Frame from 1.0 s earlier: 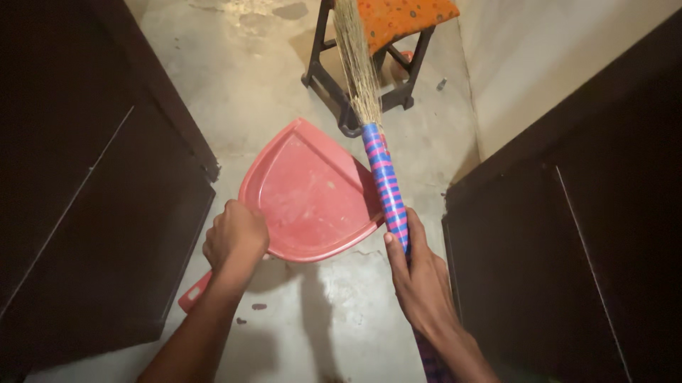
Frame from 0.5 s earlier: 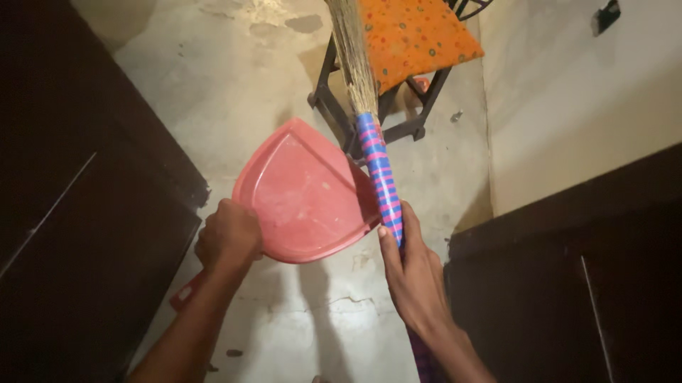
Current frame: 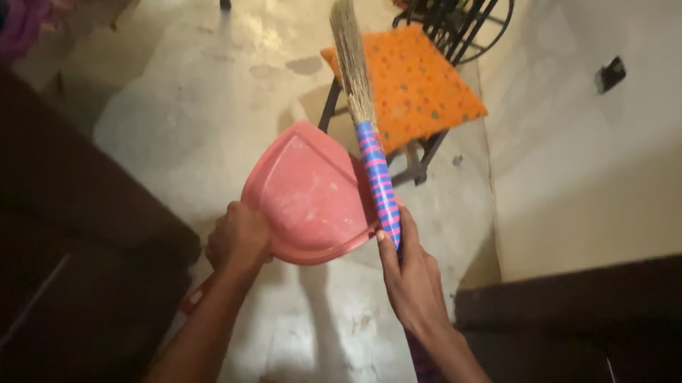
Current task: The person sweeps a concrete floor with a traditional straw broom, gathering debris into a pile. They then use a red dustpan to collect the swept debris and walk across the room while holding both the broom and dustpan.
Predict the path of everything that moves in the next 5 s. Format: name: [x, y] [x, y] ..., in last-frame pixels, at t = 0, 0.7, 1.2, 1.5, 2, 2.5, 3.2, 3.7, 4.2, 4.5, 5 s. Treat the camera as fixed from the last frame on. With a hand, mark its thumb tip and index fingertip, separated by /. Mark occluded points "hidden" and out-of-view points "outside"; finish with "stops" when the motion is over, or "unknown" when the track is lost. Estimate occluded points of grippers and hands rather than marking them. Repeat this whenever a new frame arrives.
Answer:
red plastic dustpan: [307, 197] [311, 127] [318, 99] [316, 68] [312, 28] [294, 5] outside outside outside outside outside
straw broom with blue and pink striped handle: [378, 177] [379, 96] [379, 69] [375, 39] outside outside outside outside outside outside outside
left hand: [255, 211]/[252, 229] [250, 133]/[252, 148] [271, 105]/[268, 118] [274, 77]/[274, 95] [268, 36]/[270, 51] [253, 10]/[256, 28] outside/[246, 12] outside outside outside outside
right hand: [383, 233]/[401, 203] [378, 145]/[400, 130] [382, 108]/[398, 97] [380, 79]/[393, 68] [369, 31]/[381, 20] outside outside outside outside outside outside

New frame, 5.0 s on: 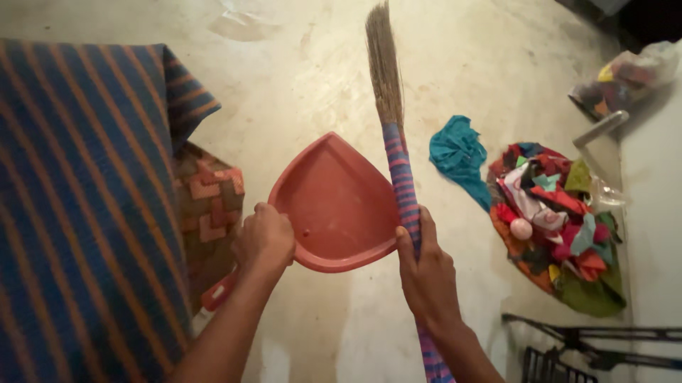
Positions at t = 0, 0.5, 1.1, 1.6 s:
red plastic dustpan: [331, 204] [337, 150] [331, 102] [312, 84]
straw broom with blue and pink striped handle: [402, 179] [398, 120] [384, 66] [359, 44]
left hand: [276, 213]/[273, 223] [287, 162]/[285, 173] [287, 113]/[284, 127] [272, 99]/[270, 112]
right hand: [401, 229]/[420, 207] [402, 163]/[416, 146] [390, 104]/[403, 92] [369, 76]/[379, 65]

